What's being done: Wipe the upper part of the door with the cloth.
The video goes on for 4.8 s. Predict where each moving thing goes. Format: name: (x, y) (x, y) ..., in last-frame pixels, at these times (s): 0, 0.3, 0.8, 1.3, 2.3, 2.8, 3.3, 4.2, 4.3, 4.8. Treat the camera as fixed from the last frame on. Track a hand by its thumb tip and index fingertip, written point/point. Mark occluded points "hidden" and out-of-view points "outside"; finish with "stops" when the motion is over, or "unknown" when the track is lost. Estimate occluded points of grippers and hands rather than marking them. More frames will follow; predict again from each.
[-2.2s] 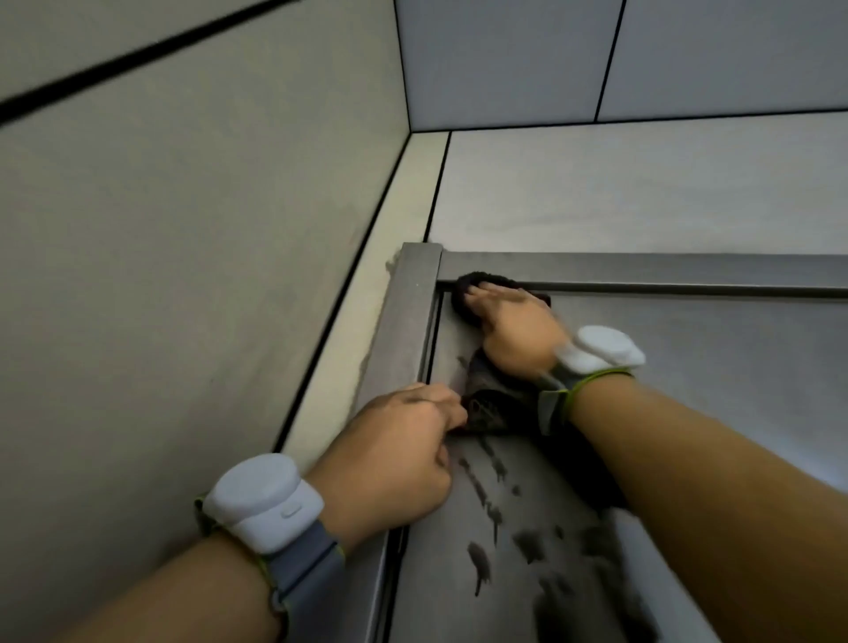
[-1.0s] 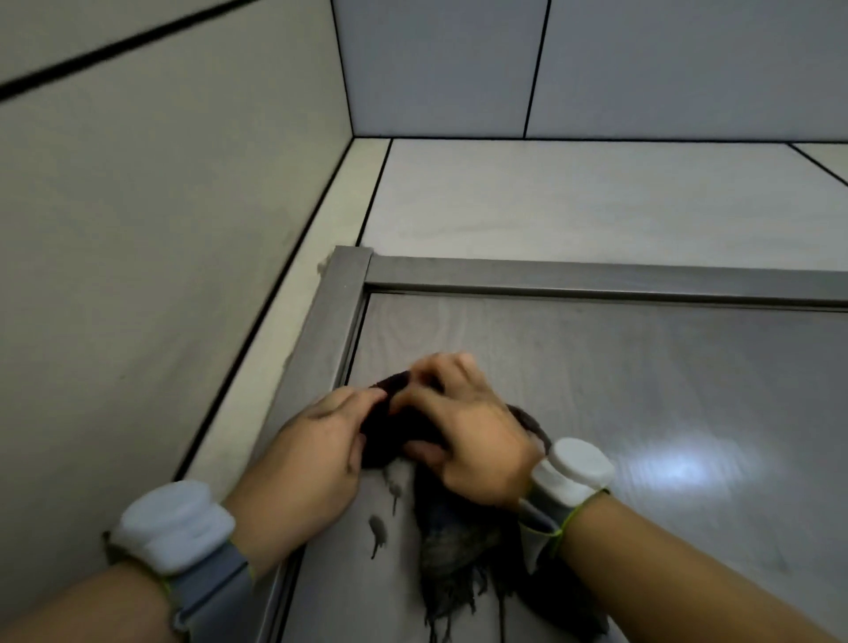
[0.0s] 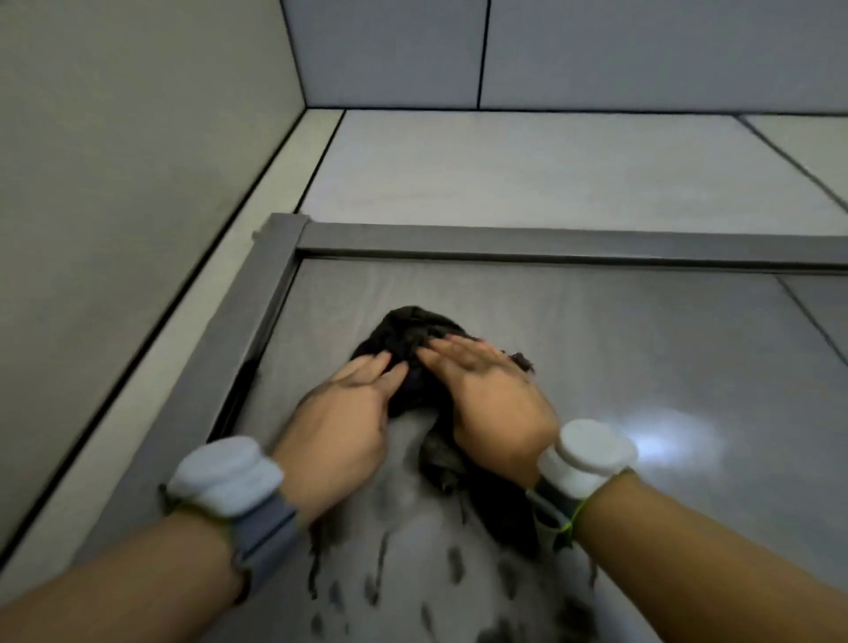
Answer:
dark frayed cloth: (431, 391) (496, 313) (479, 338) (493, 383) (285, 534) (283, 487) (291, 593) (457, 629) (560, 539) (601, 496)
left hand: (389, 385)/(413, 335) (462, 314)/(483, 275) (441, 332)/(459, 293) (445, 376)/(477, 338) (202, 583)/(257, 518) (214, 563)/(280, 483) outside/(191, 615) (306, 599)/(346, 544) (357, 611)/(384, 554) (410, 613)/(456, 540)
right hand: (443, 399)/(413, 337) (509, 318)/(489, 268) (491, 346)/(468, 292) (493, 379)/(490, 323) (298, 569)/(286, 486) (305, 474)/(277, 375) (293, 588)/(273, 525) (452, 587)/(433, 539) (552, 492)/(537, 450) (602, 498)/(585, 453)

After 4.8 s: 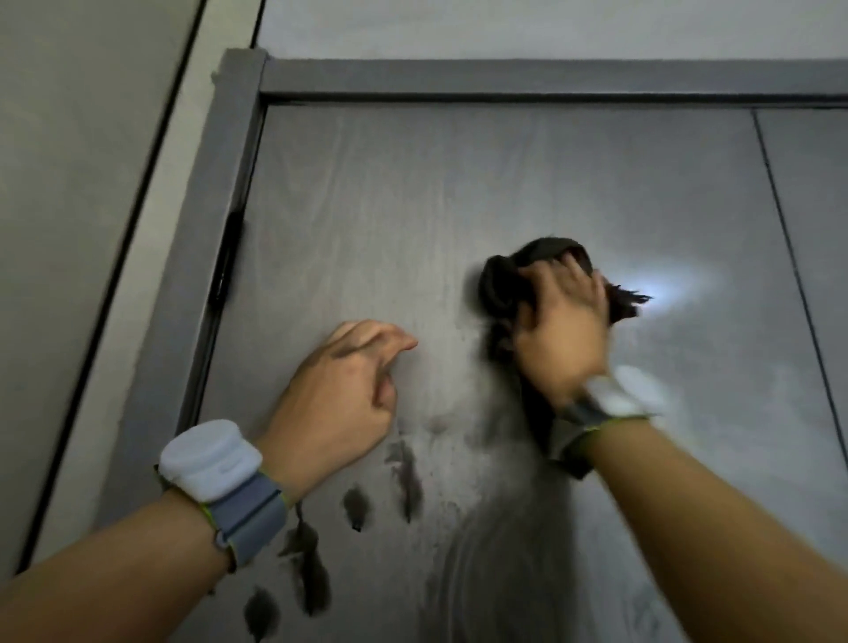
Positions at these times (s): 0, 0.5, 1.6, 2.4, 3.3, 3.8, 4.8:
dark frayed cloth: (527, 312) (562, 307) (466, 386) (416, 375) (586, 366) outside (674, 343)
left hand: (375, 379)/(409, 338) (450, 364)/(470, 336) (426, 430)/(431, 370) (402, 403)/(407, 346) (587, 387)/(563, 317) outside (661, 362)/(661, 295)
right hand: (526, 312)/(522, 282) (554, 322)/(550, 292) (511, 440)/(479, 376) (425, 391)/(416, 319) (602, 370)/(569, 321) outside (697, 363)/(675, 312)

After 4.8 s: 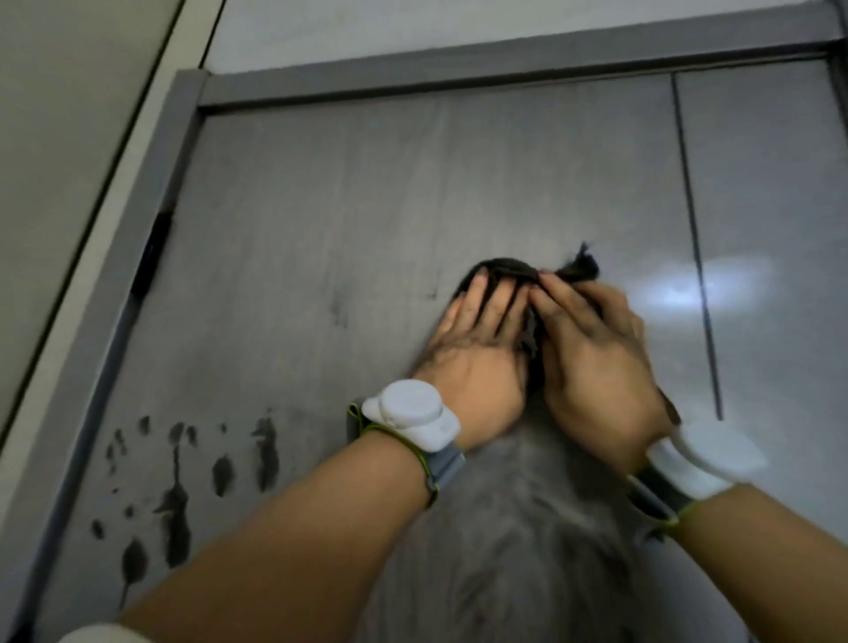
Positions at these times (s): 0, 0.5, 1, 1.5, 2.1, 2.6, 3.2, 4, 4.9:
dark frayed cloth: (533, 325) (284, 327) (461, 320) (801, 346) outside outside outside outside hidden
left hand: (521, 345)/(522, 276) (285, 350)/(288, 294) (449, 339)/(444, 274) (782, 378)/(782, 294) outside outside outside outside outside
right hand: (546, 346)/(539, 293) (289, 333)/(286, 293) (483, 325)/(454, 275) outside/(809, 319) outside outside outside outside outside

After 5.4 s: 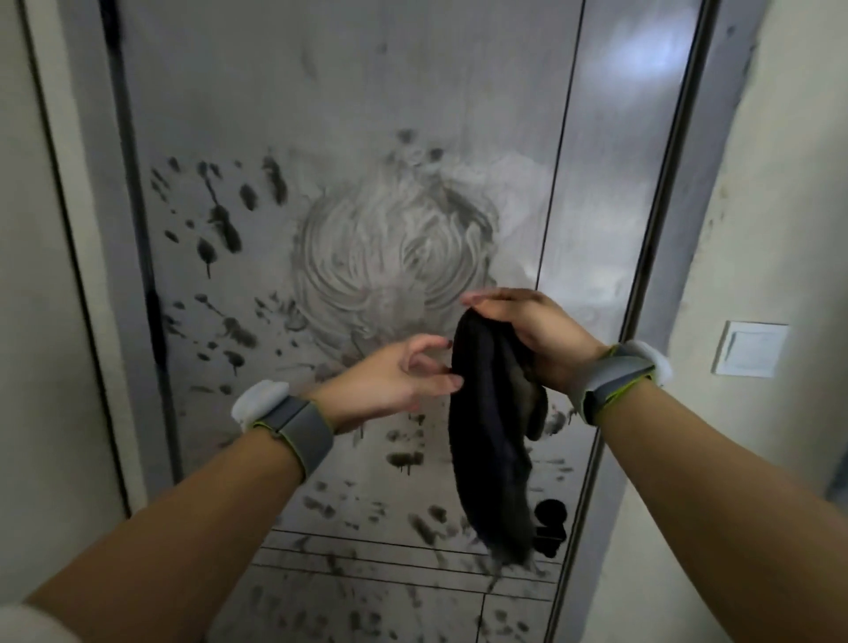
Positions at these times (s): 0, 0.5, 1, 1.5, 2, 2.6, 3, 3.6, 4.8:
dark frayed cloth: (493, 424) (429, 374) (466, 347) (499, 342) (487, 354) (588, 298) (598, 278) (647, 229) (487, 167)
left hand: (461, 379)/(458, 346) (432, 300)/(445, 309) (463, 256)/(479, 280) (471, 279)/(484, 274) (451, 340)/(450, 319) (544, 222)/(551, 233) (596, 236)/(580, 241) (584, 193)/(595, 175) (354, 207)/(345, 172)
right hand: (477, 309)/(464, 304) (513, 320)/(490, 267) (570, 273)/(556, 278) (535, 294)/(536, 286) (559, 303)/(536, 269) (632, 214)/(589, 217) (627, 218)/(600, 206) (666, 169)/(700, 135) (437, 128)/(452, 92)

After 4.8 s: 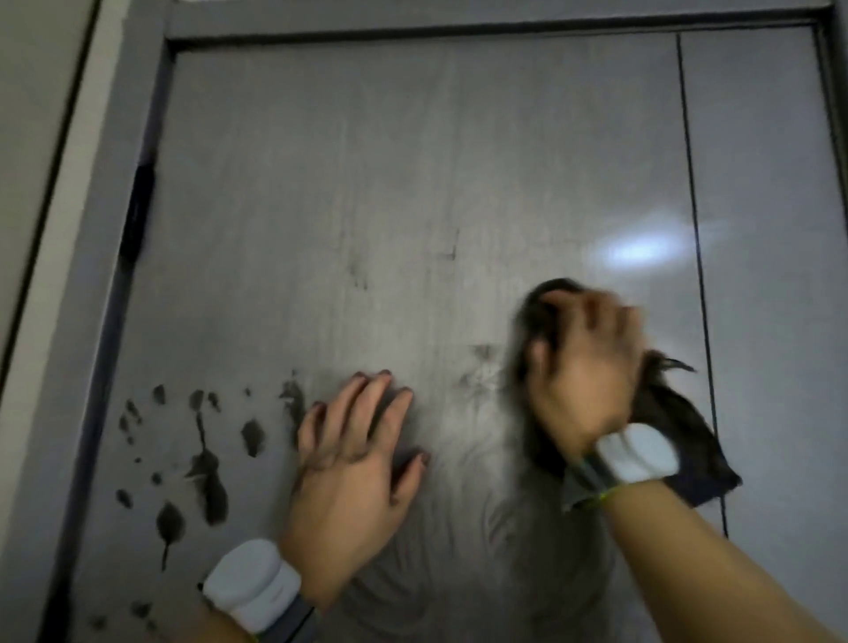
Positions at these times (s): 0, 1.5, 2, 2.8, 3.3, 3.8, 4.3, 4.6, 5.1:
dark frayed cloth: (623, 398) (652, 545) (723, 600) (684, 633) (522, 606) (518, 552) (482, 495) (398, 527) (369, 491)
left hand: (417, 458)/(401, 401) (517, 551)/(501, 476) (595, 607)/(530, 497) (600, 640)/(543, 509) (436, 619)/(419, 514) (411, 616)/(400, 519) (359, 578)/(361, 508) (322, 564)/(308, 493) (286, 570)/(286, 505)
right hand: (535, 344)/(552, 300) (622, 552)/(589, 495) (684, 596)/(653, 534) (635, 632)/(619, 563) (488, 601)/(478, 542) (510, 530)/(496, 477) (459, 480)/(440, 433) (364, 538)/(344, 501) (342, 498)/(324, 461)

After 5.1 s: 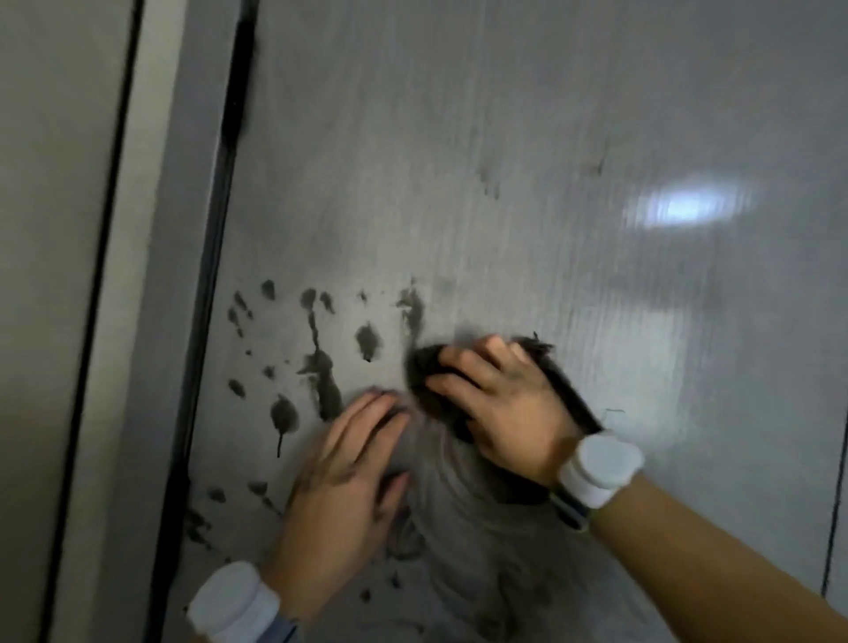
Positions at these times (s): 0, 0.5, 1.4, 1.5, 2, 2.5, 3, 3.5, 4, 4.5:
dark frayed cloth: (493, 404) (455, 391) (338, 416) (367, 367) (344, 319) (335, 349) (442, 408) (489, 461) outside outside
left hand: (407, 467)/(403, 410) (357, 461)/(366, 407) (268, 501)/(265, 427) (266, 516)/(262, 427) (230, 505)/(220, 425) (229, 561)/(227, 471) (293, 563)/(291, 475) (307, 573)/(293, 480) outside/(407, 620) outside
right hand: (469, 408)/(442, 373) (429, 401)/(402, 366) (307, 427)/(292, 396) (344, 356)/(328, 321) (319, 306)/(304, 272) (305, 340)/(290, 304) (423, 389)/(422, 344) (467, 437)/(469, 393) (483, 601)/(493, 569) outside

